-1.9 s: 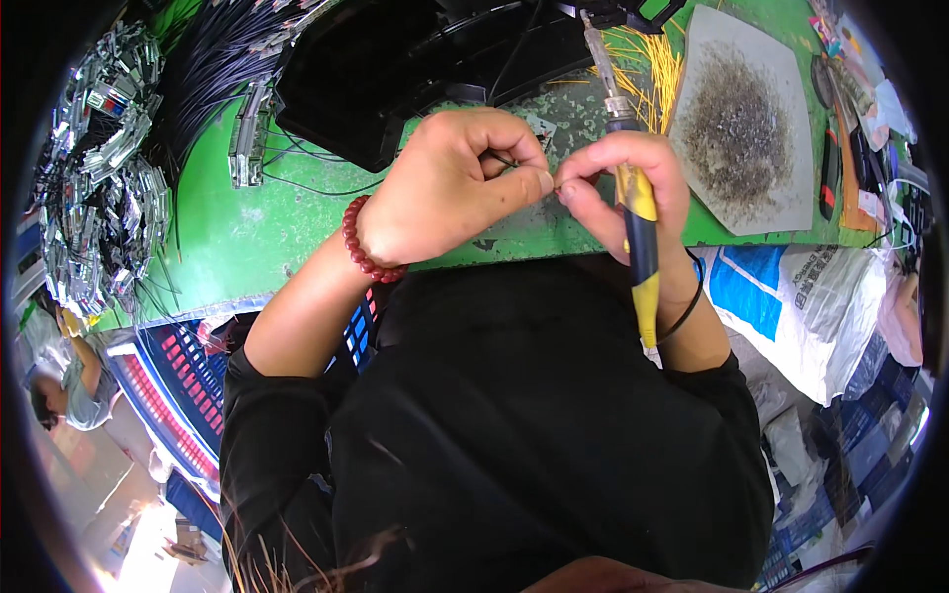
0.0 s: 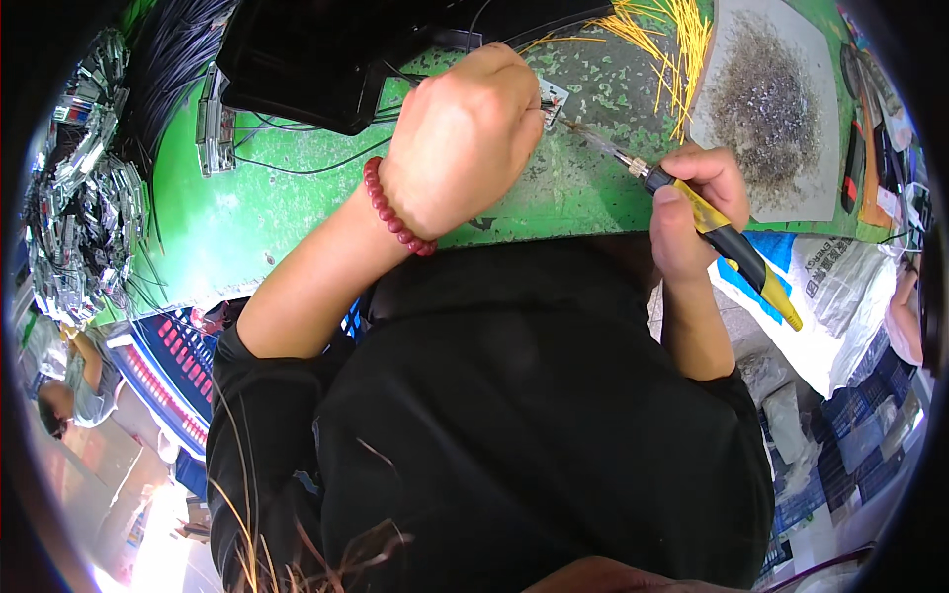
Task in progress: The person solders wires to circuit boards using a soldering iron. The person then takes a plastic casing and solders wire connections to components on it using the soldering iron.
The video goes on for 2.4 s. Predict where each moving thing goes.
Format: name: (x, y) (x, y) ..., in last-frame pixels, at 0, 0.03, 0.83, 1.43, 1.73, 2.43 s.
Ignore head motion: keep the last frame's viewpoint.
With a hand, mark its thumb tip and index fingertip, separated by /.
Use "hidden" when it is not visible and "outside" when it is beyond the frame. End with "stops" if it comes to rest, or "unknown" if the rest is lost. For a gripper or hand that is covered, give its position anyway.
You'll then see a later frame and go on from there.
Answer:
yellow and black soldering iron: (694, 211) (694, 210) (685, 208) (686, 204) (639, 118) (805, 117)
small circuit board: (550, 102) (550, 102) (550, 102) (550, 102) (585, 76) (686, 12)
thin black wire: (319, 169) (319, 169) (323, 169) (317, 167) (557, 101) outside
left hand: (526, 109)/(520, 105) (526, 109)/(519, 105) (528, 106)/(522, 104) (525, 107)/(522, 101) (539, 110)/(530, 96) (238, 79)/(259, 36)
right hand: (656, 189)/(673, 169) (655, 189)/(670, 169) (640, 189)/(658, 170) (624, 168)/(639, 127) (585, 126)/(573, 101) (716, 12)/outside

